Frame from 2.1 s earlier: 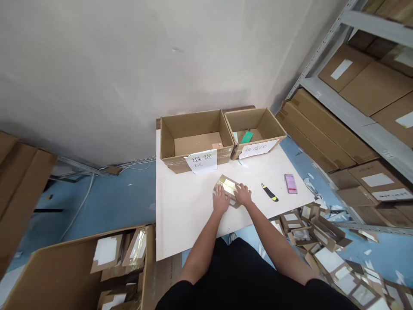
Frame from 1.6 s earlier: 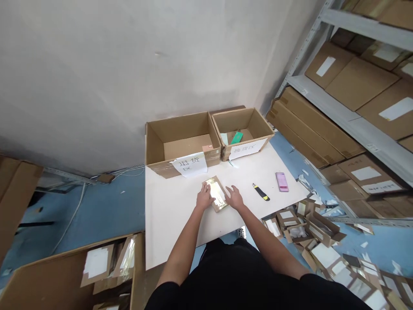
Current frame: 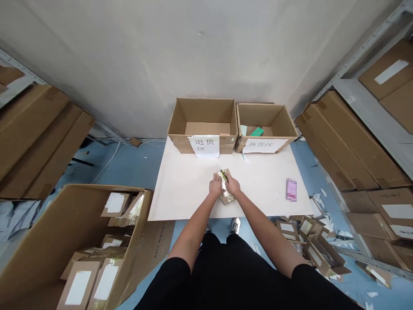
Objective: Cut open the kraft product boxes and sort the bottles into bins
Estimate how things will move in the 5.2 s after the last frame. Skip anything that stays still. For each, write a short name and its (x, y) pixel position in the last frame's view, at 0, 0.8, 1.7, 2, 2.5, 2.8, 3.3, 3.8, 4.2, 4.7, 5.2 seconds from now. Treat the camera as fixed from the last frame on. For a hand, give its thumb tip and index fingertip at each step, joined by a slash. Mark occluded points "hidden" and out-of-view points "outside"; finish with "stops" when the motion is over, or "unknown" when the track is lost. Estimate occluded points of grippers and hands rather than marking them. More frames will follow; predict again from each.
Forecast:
small kraft shipping box: (225, 188) (227, 186) (232, 183) (232, 183) (231, 184) (232, 183) (232, 183) (230, 190) (229, 188) stops
black and yellow utility knife: (225, 177) (235, 202) (263, 203) (260, 198) (255, 194) (256, 197) (248, 187) (246, 193) (251, 183) (257, 195) (254, 195)
left hand: (224, 190)/(222, 176) (221, 191)/(223, 176) (234, 188)/(230, 179) (235, 191)/(233, 181) (236, 191)/(232, 182) (236, 191)/(233, 182) (222, 186)/(221, 179) (226, 198)/(233, 185) (229, 197)/(228, 183) (234, 195)/(232, 184) (234, 193)/(232, 184)
right hand: (227, 182)/(224, 173) (237, 211)/(233, 200) (257, 199)/(261, 199) (257, 191)/(258, 199) (250, 188)/(252, 197) (254, 194)/(256, 203) (241, 185)/(246, 187) (238, 194)/(245, 194) (241, 185)/(248, 185) (254, 187)/(254, 197) (250, 192)/(254, 200)

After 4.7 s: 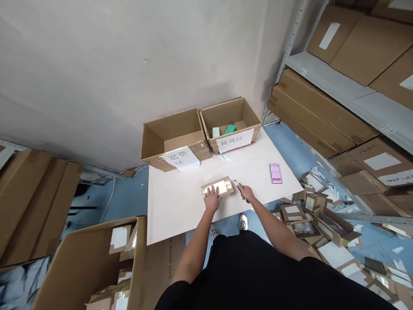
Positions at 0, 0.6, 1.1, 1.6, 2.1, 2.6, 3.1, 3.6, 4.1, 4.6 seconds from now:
small kraft shipping box: (217, 189) (217, 188) (220, 189) (212, 189) (199, 192) (181, 202) (193, 197) (193, 201) (194, 197) (196, 197)
black and yellow utility knife: (242, 190) (239, 191) (230, 193) (220, 193) (210, 193) (194, 205) (199, 194) (188, 188) (206, 209) (207, 199)
left hand: (221, 197)/(218, 187) (221, 195)/(218, 187) (213, 195)/(211, 188) (203, 205)/(205, 197) (197, 209)/(194, 198) (179, 208)/(176, 194) (198, 207)/(190, 190) (194, 210)/(190, 190) (194, 208)/(190, 192) (199, 206)/(191, 195)
right hand: (237, 184)/(240, 192) (235, 189)/(241, 196) (223, 191)/(227, 193) unknown

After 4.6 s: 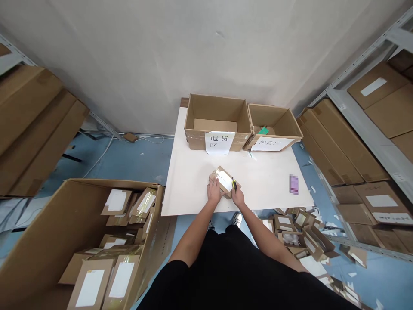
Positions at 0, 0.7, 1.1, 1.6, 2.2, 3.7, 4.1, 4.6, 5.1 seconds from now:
small kraft shipping box: (223, 182) (224, 181) (224, 181) (224, 181) (221, 180) (219, 180) (220, 179) (226, 178) (238, 182)
black and yellow utility knife: (234, 187) (247, 191) (241, 185) (243, 188) (235, 170) (243, 192) (248, 199) (258, 180) (260, 179)
left hand: (226, 191)/(218, 178) (224, 187)/(224, 178) (225, 186)/(224, 178) (225, 185)/(224, 177) (216, 188)/(216, 183) (224, 186)/(223, 177) (221, 180)/(220, 173) (225, 178)/(218, 171) (237, 182)/(231, 186)
right hand: (234, 189)/(235, 187) (244, 185)/(244, 190) (240, 189)/(241, 188) (240, 186)/(240, 189) (228, 172)/(236, 171) (236, 184)/(241, 191) (246, 190)/(247, 197) (259, 185)/(261, 179) (243, 190)/(238, 183)

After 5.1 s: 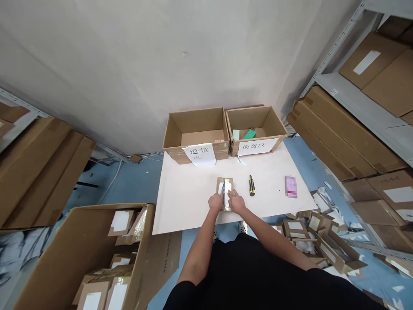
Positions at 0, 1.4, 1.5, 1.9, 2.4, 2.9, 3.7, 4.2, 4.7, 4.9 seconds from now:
left hand: (223, 193)/(219, 197) (225, 202)/(227, 197) (227, 205)/(229, 199) (230, 210)/(229, 203) (232, 211)/(231, 206) (231, 211)/(229, 200) (232, 210)/(231, 207) (232, 211)/(231, 208) (230, 211)/(227, 203) (230, 213)/(228, 208)
right hand: (230, 200)/(226, 194) (241, 196)/(235, 191) (238, 197)/(232, 193) (233, 193)/(226, 183) (233, 187)/(227, 183) (230, 204)/(225, 200) (227, 187)/(225, 180) (227, 196)/(226, 187) (228, 187)/(224, 179) (227, 183)/(223, 174)

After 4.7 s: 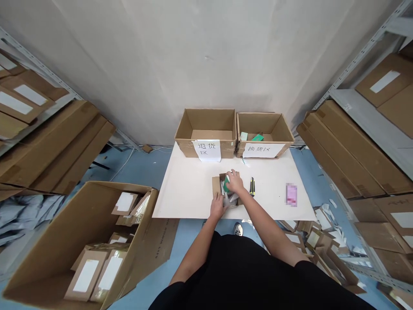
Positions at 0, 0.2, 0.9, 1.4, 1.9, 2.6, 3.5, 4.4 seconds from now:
small kraft shipping box: (227, 189) (228, 191) (202, 180) (193, 181) stops
green and white product carton: (226, 184) (226, 179) (223, 173) (222, 183) (228, 182) (228, 181) (224, 185) (225, 184)
white bottle with silver cap: hidden hidden hidden hidden hidden hidden (226, 174) (223, 160)
crumpled white packing paper: (230, 199) (231, 196) (203, 184) (194, 184) stops
left hand: (227, 207)/(226, 198) (227, 209)/(226, 204) (197, 197)/(200, 193) (189, 195)/(194, 187) (227, 186)/(230, 176) (225, 183)/(226, 173) (224, 188)/(223, 177) (229, 154)/(211, 133)
right hand: (228, 183)/(226, 175) (228, 178)/(225, 170) (229, 171)/(229, 162) (223, 188)/(227, 174) (228, 190)/(230, 180) (230, 181)/(232, 175) (224, 171)/(229, 167) (223, 170)/(227, 147)

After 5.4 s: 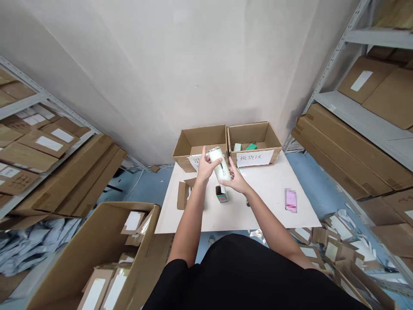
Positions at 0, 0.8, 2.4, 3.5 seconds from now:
white bottle with silver cap: (220, 165) (226, 165) (207, 176) (218, 190)
left hand: (222, 159)/(203, 145) (229, 162)/(209, 148) (208, 175)/(208, 164) (217, 186)/(217, 187)
right hand: (219, 182)/(230, 156) (224, 182)/(237, 158) (222, 191)/(226, 185) (220, 190)/(220, 189)

